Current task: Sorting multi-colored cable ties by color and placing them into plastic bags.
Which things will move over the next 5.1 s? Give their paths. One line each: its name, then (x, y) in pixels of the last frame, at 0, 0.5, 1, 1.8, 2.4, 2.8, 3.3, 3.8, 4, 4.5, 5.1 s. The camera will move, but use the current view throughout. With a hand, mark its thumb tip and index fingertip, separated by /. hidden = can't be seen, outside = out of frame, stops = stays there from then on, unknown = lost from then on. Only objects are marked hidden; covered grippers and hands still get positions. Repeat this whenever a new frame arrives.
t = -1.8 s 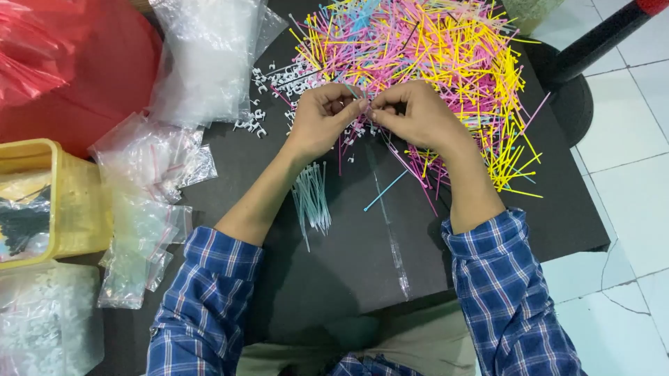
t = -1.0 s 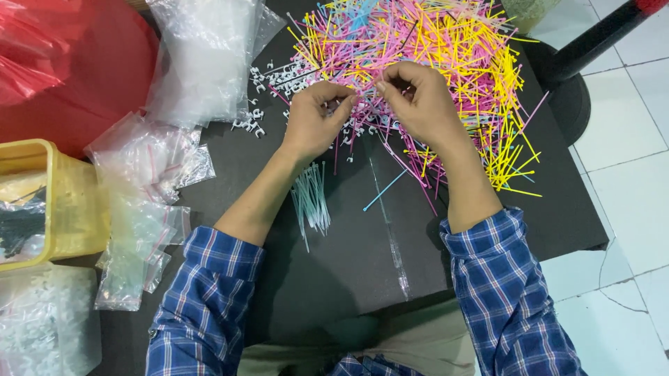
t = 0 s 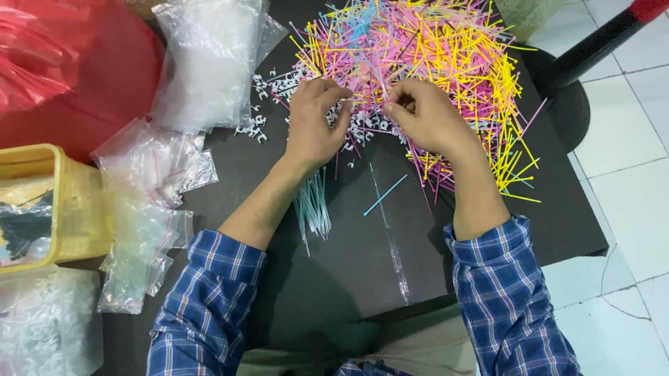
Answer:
first small bunch of pale grey cable ties: (349, 107) (353, 108) (343, 99) (377, 108) (341, 102) (343, 105) (343, 105) (342, 107) (339, 103) (334, 86) (337, 82)
left hand: (348, 104)/(353, 97) (365, 105)/(368, 102) (352, 92)/(357, 90) (375, 101)/(386, 102) (337, 81)/(351, 85) (337, 81)/(349, 86) (339, 84)/(350, 88) (336, 87)/(350, 84) (334, 87)/(349, 84) (332, 87)/(347, 82) (348, 77)/(357, 73)
right hand: (387, 111)/(387, 108) (374, 112)/(372, 106) (371, 101)/(371, 101) (374, 94)/(387, 104) (410, 109)/(406, 108) (401, 105)/(407, 116) (390, 107)/(390, 98) (387, 111)/(389, 110) (395, 104)/(397, 104) (410, 72)/(406, 76) (418, 58)/(413, 68)

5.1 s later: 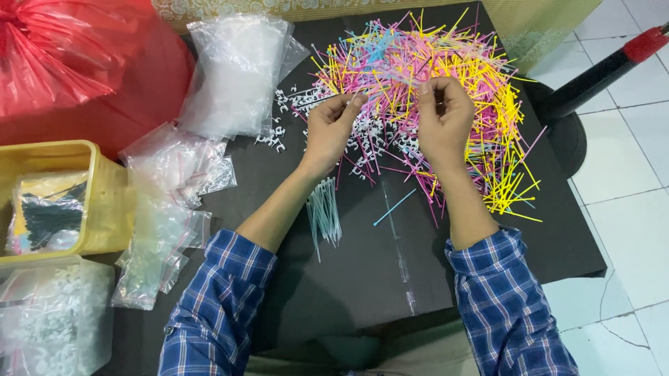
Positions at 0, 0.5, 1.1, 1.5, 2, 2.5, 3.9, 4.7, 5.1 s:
first small bunch of pale grey cable ties: (350, 101) (335, 95) (332, 92) (354, 108) (368, 109) (355, 93) hidden hidden hidden
left hand: (361, 97)/(369, 94) (354, 87)/(355, 82) (348, 82)/(350, 81) (355, 101)/(366, 108) (363, 108)/(377, 113) (359, 90)/(372, 96) (322, 110)/(328, 107) (334, 114)/(340, 111) (367, 107)/(372, 105)
right hand: (427, 83)/(422, 92) (388, 101)/(389, 108) (401, 103)/(401, 101) (373, 112)/(378, 108) (371, 112)/(377, 116) (386, 105)/(385, 80) (384, 135)/(380, 128) (420, 120)/(412, 113) (407, 120)/(409, 113)

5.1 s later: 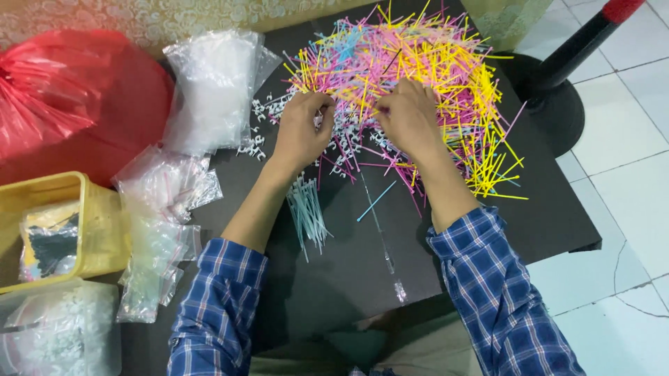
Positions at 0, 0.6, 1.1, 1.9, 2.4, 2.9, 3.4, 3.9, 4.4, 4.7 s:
left hand: (331, 110)/(335, 107) (339, 117)/(342, 112) (344, 104)/(344, 91) (338, 92)/(341, 86) (359, 110)/(361, 109) (347, 116)/(339, 91) (351, 123)/(356, 118) (355, 126)/(361, 123) (354, 125)/(362, 124) (352, 121)/(361, 124)
right hand: (377, 116)/(378, 109) (386, 95)/(391, 89) (365, 107)/(367, 105) (375, 87)/(367, 68) (380, 91)/(373, 78) (375, 112)/(372, 109) (434, 147)/(429, 139) (425, 114)/(427, 123) (405, 121)/(416, 128) (385, 106)/(392, 110)

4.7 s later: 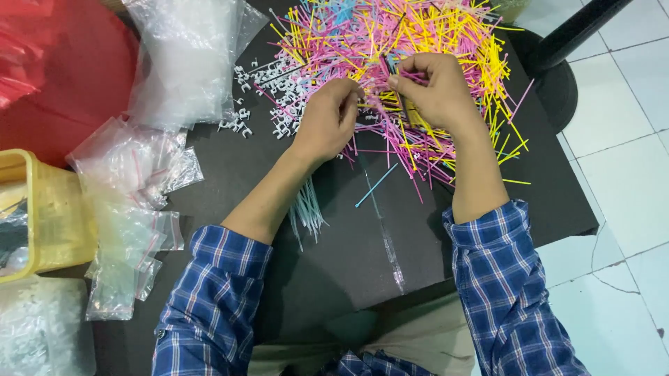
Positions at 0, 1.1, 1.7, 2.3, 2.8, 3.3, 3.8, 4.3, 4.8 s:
second small bunch of pale grey cable ties: (396, 81) (379, 71) (379, 72) (378, 87) (366, 100) (377, 76) (372, 79) (340, 77) (338, 73)
black cable tie: (398, 92) (370, 77) (368, 59) (364, 74) (356, 76) (368, 81) stops
left hand: (351, 96)/(361, 99) (361, 93)/(350, 112) (361, 88)/(352, 108) (361, 79)/(344, 48) (345, 75)/(348, 68) (349, 80)/(356, 82) (380, 93)/(375, 77) (349, 84)/(338, 98) (340, 63)/(330, 84)
right hand: (388, 79)/(395, 84) (393, 56)/(389, 63) (392, 66)/(399, 64) (382, 85)/(386, 86) (360, 107)/(388, 115) (392, 68)/(392, 70) (397, 63)/(399, 68) (395, 67)/(395, 64) (408, 127)/(410, 117)

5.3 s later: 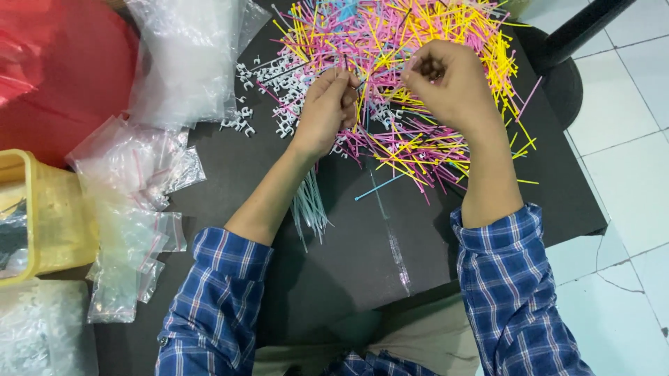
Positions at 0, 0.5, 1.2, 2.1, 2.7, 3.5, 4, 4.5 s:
second small bunch of pale grey cable ties: (340, 73) (343, 81) (301, 65) (333, 80) (321, 71) (354, 77) (315, 68) (316, 71)
left hand: (346, 72)/(356, 86) (360, 72)/(355, 93) (304, 56)/(318, 65) (346, 78)/(343, 101) (330, 63)/(349, 75) (361, 76)/(370, 95) (324, 60)/(334, 79) (326, 62)/(335, 81)
right hand: (405, 73)/(409, 77) (382, 77)/(384, 81) (383, 87)/(383, 90) (403, 75)/(400, 68) (411, 78)/(411, 86) (372, 69)/(375, 84) (385, 82)/(392, 80) (370, 86)/(375, 84)

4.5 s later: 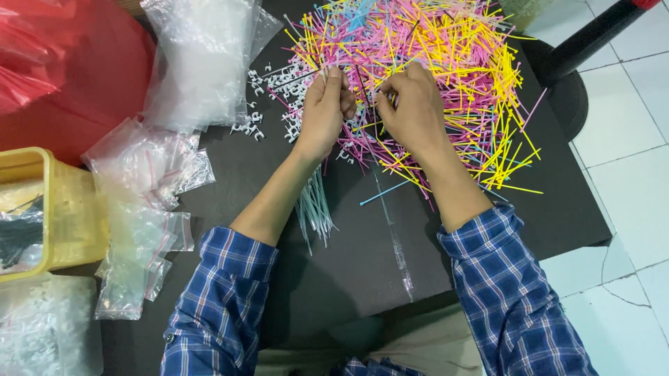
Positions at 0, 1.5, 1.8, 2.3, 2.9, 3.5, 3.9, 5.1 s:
second small bunch of pale grey cable ties: (326, 77) (310, 72) (304, 71) (291, 66) (295, 66) (294, 64) (296, 65) (262, 48)
black cable tie: (363, 89) (356, 91) hidden hidden hidden (395, 101) hidden (410, 67)
left hand: (335, 69)/(344, 87) (317, 64)/(330, 75) (317, 55)/(312, 85) (303, 65)/(320, 71) (305, 67)/(323, 72) (304, 64)/(324, 70) (307, 63)/(326, 70) (271, 45)/(298, 56)
right hand: (378, 93)/(382, 91) (374, 92)/(362, 80) (349, 106)/(350, 84) (340, 112)/(338, 84) (367, 86)/(372, 87) (404, 88)/(395, 85) (392, 96)/(384, 76) (379, 98)/(396, 110)

